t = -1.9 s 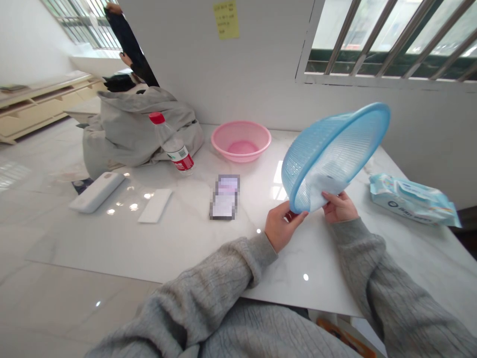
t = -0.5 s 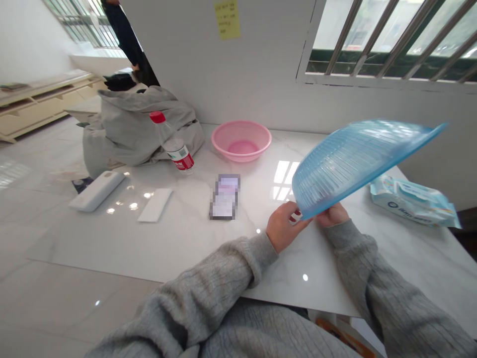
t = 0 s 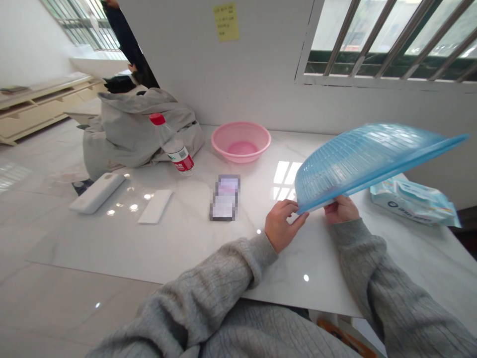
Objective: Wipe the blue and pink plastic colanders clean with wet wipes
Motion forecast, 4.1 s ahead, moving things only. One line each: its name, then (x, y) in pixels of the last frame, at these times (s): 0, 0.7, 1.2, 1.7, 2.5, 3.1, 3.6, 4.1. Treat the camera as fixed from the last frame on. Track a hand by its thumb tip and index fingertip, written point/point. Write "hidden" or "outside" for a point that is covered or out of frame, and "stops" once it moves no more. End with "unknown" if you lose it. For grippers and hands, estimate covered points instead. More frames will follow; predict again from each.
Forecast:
blue plastic colander: (369, 162) (369, 169) (366, 162) (370, 164) (369, 166) (362, 163) (372, 174) (368, 168)
white wet wipe: (335, 191) (326, 199) (329, 197) (338, 189) (331, 195) (323, 196) (332, 202) (325, 198)
right hand: (328, 187)/(333, 182) (315, 194)/(317, 191) (327, 187)/(332, 181) (329, 189)/(335, 181) (323, 194)/(326, 184) (320, 195)/(323, 179) (327, 189)/(321, 184) (313, 200)/(313, 192)

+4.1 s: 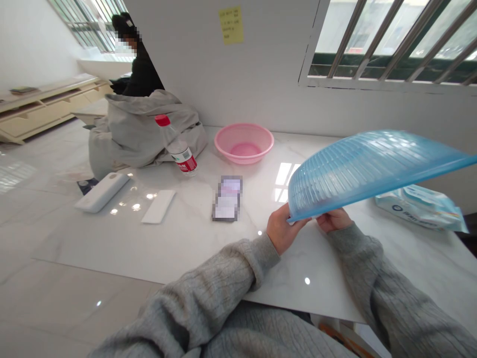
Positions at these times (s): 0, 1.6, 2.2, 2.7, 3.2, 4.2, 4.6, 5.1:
blue plastic colander: (373, 171) hidden (371, 169) (372, 169) (362, 169) (359, 169) (369, 171) (364, 171)
white wet wipe: (328, 201) (340, 195) (344, 195) (339, 197) (335, 197) (343, 193) (348, 196) (348, 194)
right hand: (316, 203)/(316, 195) (333, 193)/(340, 183) (343, 189)/(349, 179) (343, 188)/(343, 179) (337, 189)/(340, 183) (349, 191)/(352, 179) (344, 191)/(350, 181) (343, 190)/(350, 180)

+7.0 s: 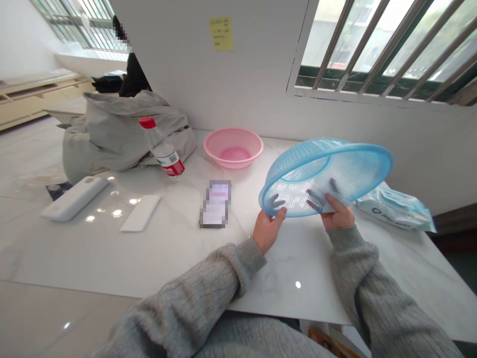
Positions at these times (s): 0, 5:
blue plastic colander: (325, 177) (306, 185)
white wet wipe: (328, 194) (360, 192)
left hand: (287, 207)/(283, 199) (282, 209)/(286, 215)
right hand: (325, 195)/(329, 181) (380, 175)/(384, 189)

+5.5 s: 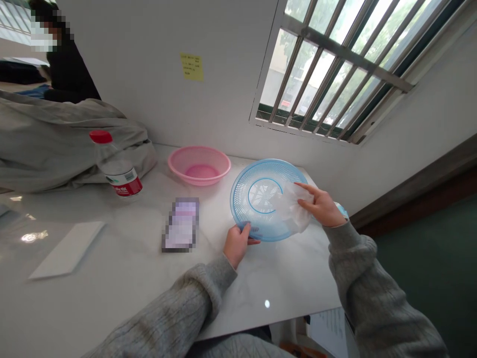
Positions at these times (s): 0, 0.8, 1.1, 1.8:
white wet wipe: (294, 206) (293, 222) (284, 228) (282, 238)
right hand: (298, 200)/(295, 184) (294, 221)/(288, 210) (299, 237)/(298, 241) (307, 247)/(294, 242)

